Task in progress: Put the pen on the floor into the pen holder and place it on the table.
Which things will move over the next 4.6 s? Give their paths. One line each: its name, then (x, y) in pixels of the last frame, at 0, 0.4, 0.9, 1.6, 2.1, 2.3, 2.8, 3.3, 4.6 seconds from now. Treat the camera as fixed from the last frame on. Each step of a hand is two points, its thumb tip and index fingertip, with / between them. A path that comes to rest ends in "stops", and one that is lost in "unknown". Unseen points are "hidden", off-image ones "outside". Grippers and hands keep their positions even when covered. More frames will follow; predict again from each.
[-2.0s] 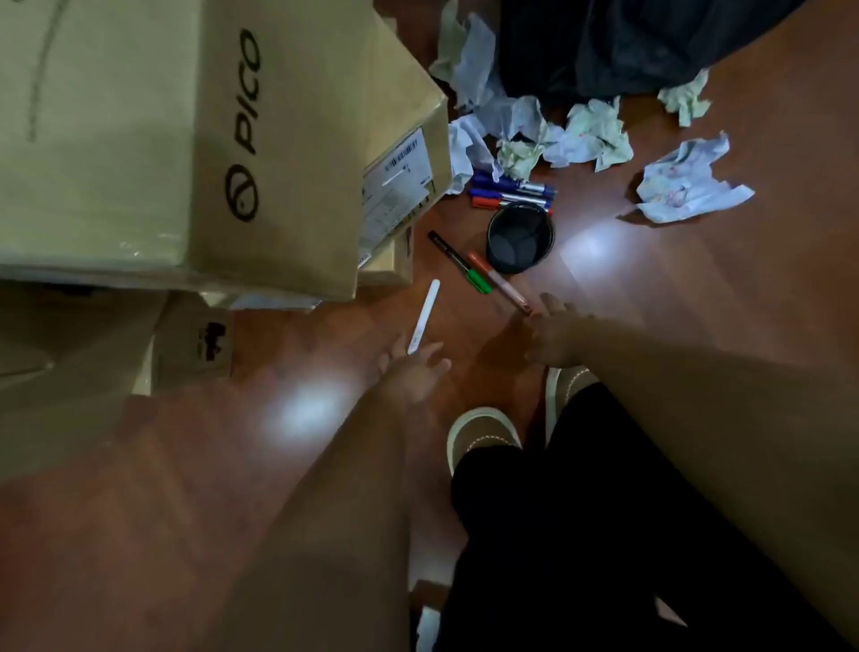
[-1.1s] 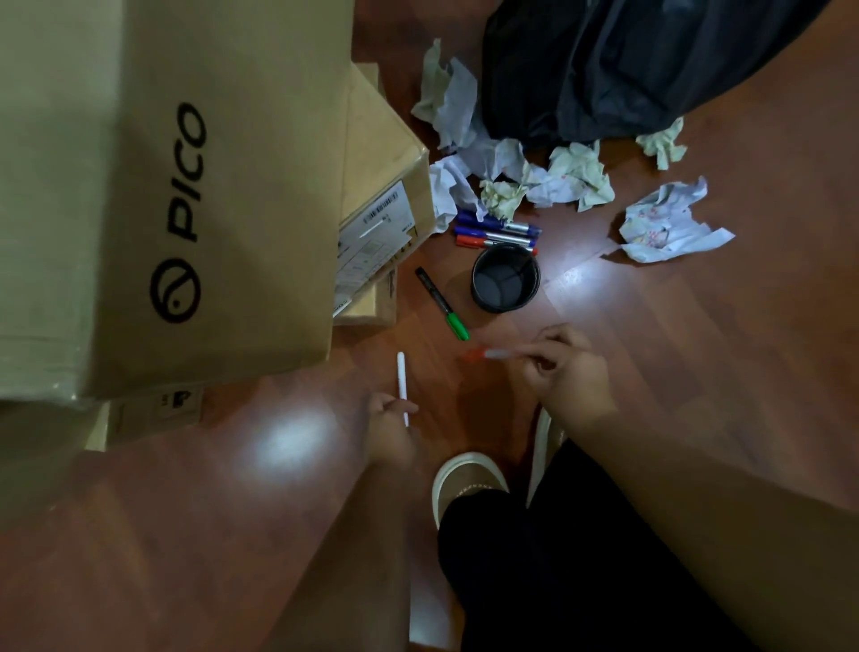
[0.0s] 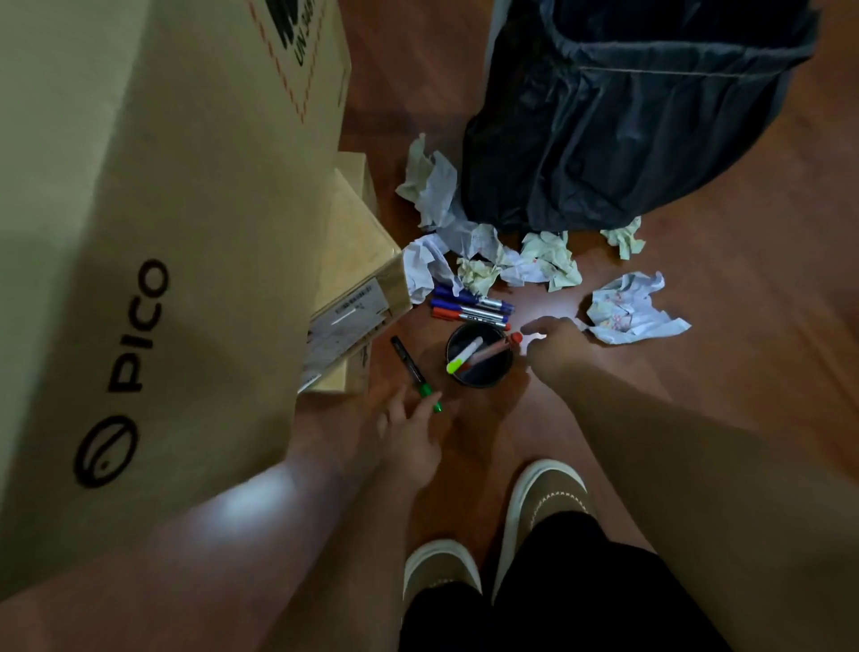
black marker with green cap: (416, 374) (395, 381) (407, 417) (431, 383) (453, 354) (453, 354) (453, 354) (453, 350) hidden
silver pen with red cap: (466, 317) (466, 317) (455, 321) (530, 300) (475, 368) (475, 368) (475, 368) (475, 367) hidden
bunch of blue pens: (471, 302) (471, 302) (471, 302) (471, 302) (471, 302) (471, 302) (483, 314) (522, 307) hidden
left hand: (431, 438)/(439, 391) (435, 417)/(417, 390) (414, 448)/(415, 432) (450, 351)/(437, 339) (455, 390)/(441, 338) (477, 405)/(449, 324) (512, 407)/(450, 306) (495, 395)/(443, 295) unknown
right hand: (534, 340)/(524, 331) (515, 365)/(494, 331) (502, 357)/(476, 327) (573, 318)/(562, 313) (509, 320)/(491, 312) (490, 324)/(477, 304) (508, 336)/(508, 326) (550, 326)/(550, 311) unknown

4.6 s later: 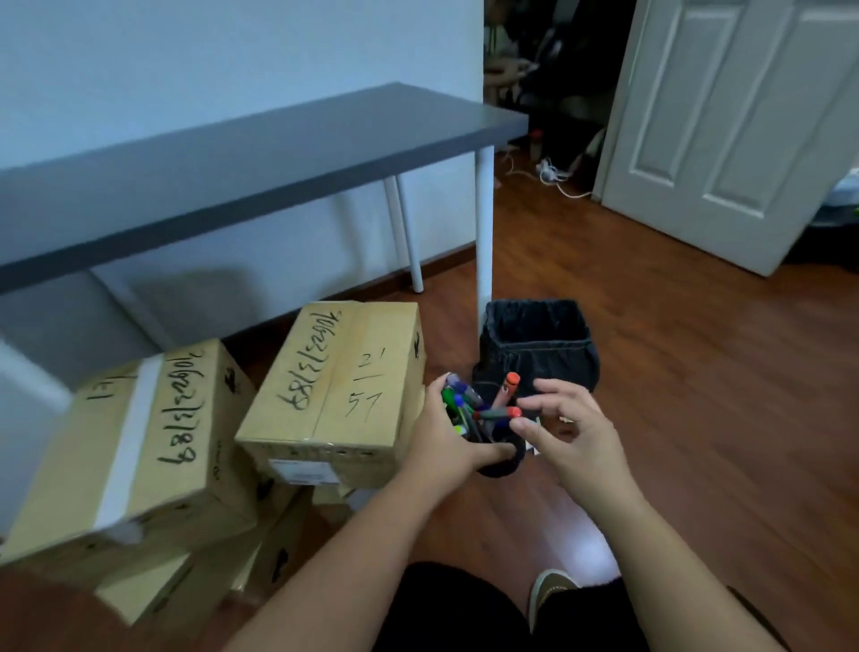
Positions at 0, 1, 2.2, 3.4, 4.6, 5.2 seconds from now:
white highlighter with yellow-green cap: (459, 429) hidden outside outside outside outside
pink pen with orange cap: (505, 394) outside outside outside outside outside
black marker with green cap: (451, 401) hidden outside outside outside outside
silver pen with red cap: (498, 413) hidden outside hidden outside outside
bunch of blue pens: (464, 395) outside outside outside outside outside
black mesh pen holder: (493, 437) outside outside outside outside outside
left hand: (516, 453)/(452, 377) outside outside outside (14, 173)/(7, 157) (17, 199)/(1, 190)
right hand: (513, 425)/(518, 404) outside outside outside (46, 165)/(42, 161) (56, 185)/(77, 174)

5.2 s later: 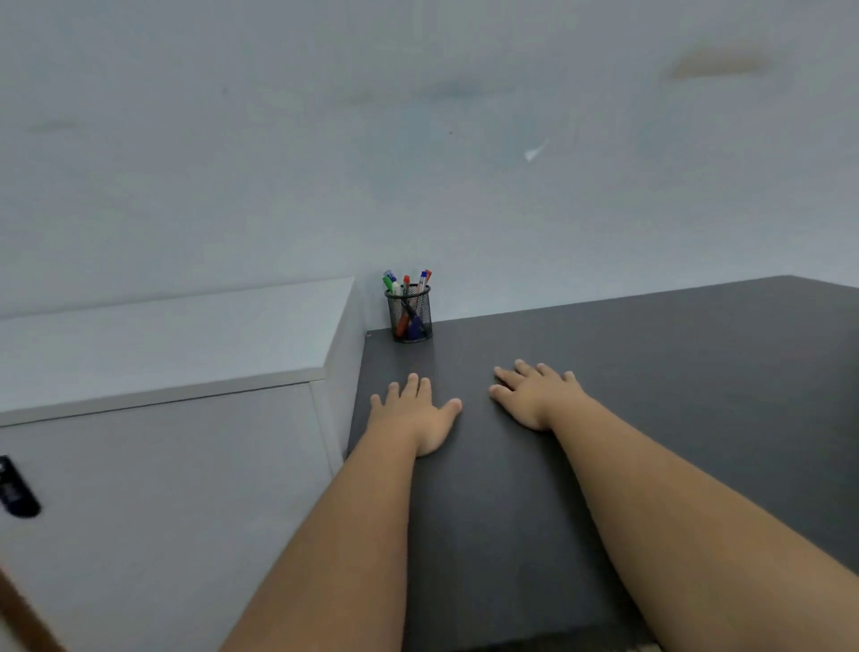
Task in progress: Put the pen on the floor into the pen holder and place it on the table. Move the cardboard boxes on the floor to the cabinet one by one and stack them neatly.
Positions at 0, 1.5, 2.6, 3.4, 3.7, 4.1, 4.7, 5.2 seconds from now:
cardboard box with white tape: hidden outside hidden (167, 291) (184, 278) (220, 269) (231, 281) (231, 281)
left hand: (455, 398)/(422, 374) outside unknown
right hand: (494, 383)/(497, 365) outside unknown

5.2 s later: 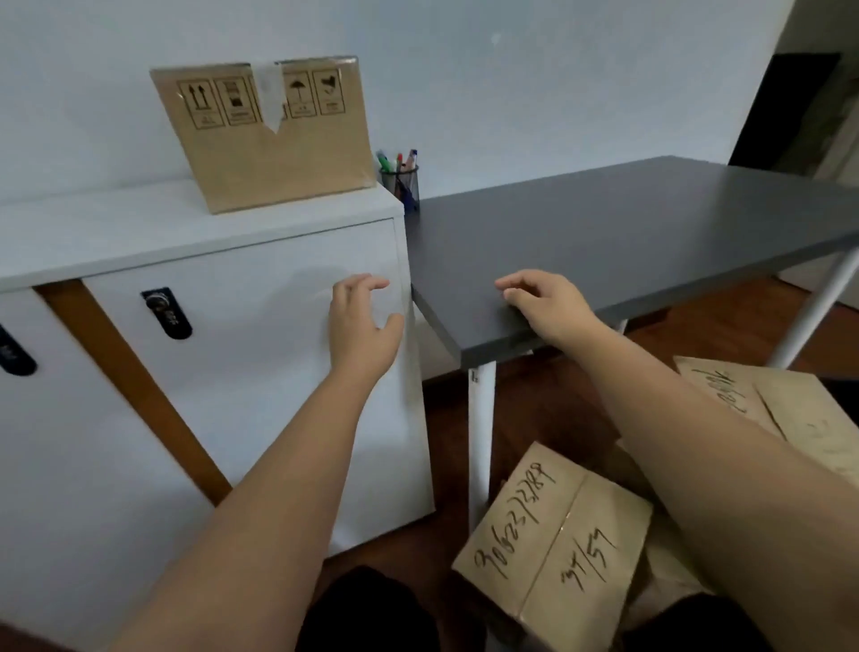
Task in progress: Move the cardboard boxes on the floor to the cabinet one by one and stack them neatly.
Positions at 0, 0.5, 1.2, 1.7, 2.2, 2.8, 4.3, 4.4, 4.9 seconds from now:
cardboard box with two white labels: (553, 554) (549, 552) (581, 550) (824, 534) hidden outside (28, 158) stops
left hand: (392, 316)/(386, 283) (492, 529)/(462, 508) (587, 464)/(562, 420) (802, 425)/(712, 275) unknown
right hand: (507, 291)/(494, 289) (621, 564)/(620, 547) (675, 596)/(660, 595) outside unknown

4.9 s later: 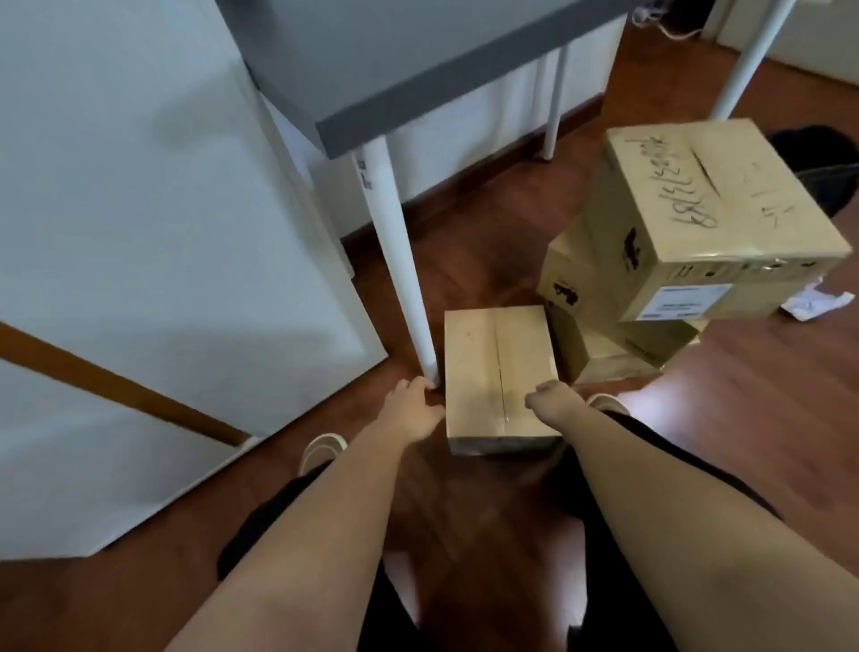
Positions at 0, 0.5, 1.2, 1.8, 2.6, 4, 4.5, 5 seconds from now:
cardboard box with overlapping labels: (499, 378) (505, 350) (492, 410) outside hidden outside stops
left hand: (444, 407)/(433, 383) (484, 430)/(435, 406) (416, 331)/(428, 335) outside unknown
right hand: (525, 397)/(542, 392) (543, 413)/(553, 419) (559, 342)/(544, 344) unknown

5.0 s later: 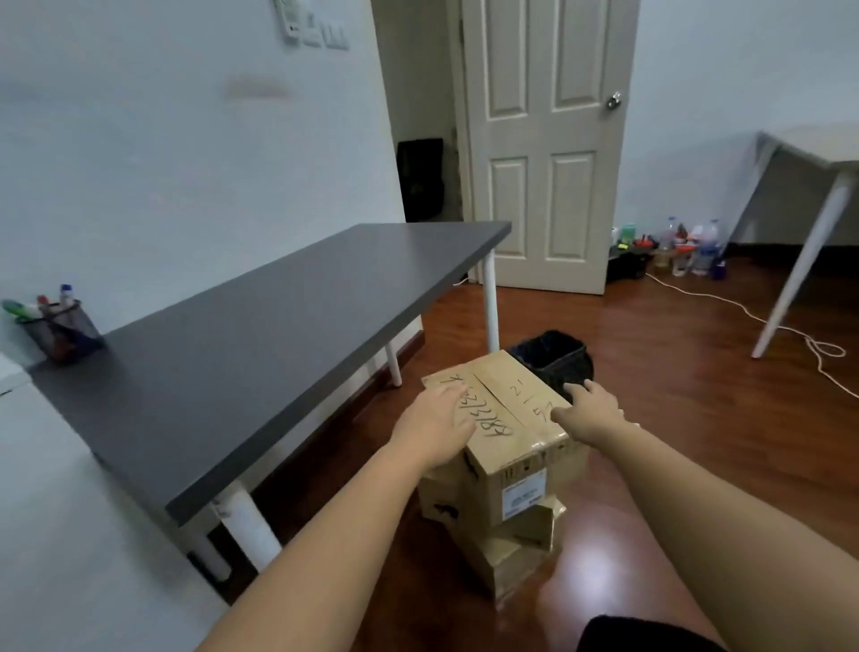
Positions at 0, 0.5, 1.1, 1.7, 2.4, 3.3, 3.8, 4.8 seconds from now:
cardboard box marked 21/57: (506, 430) (509, 418) (577, 349) outside outside outside outside hidden
left hand: (474, 415)/(465, 377) (504, 472)/(493, 466) (518, 310)/(495, 288) (245, 38)/outside unknown
right hand: (550, 411)/(567, 386) (572, 419)/(590, 420) (656, 320)/(655, 316) (526, 89)/(563, 61) outside outside outside (530, 369)/(538, 370)

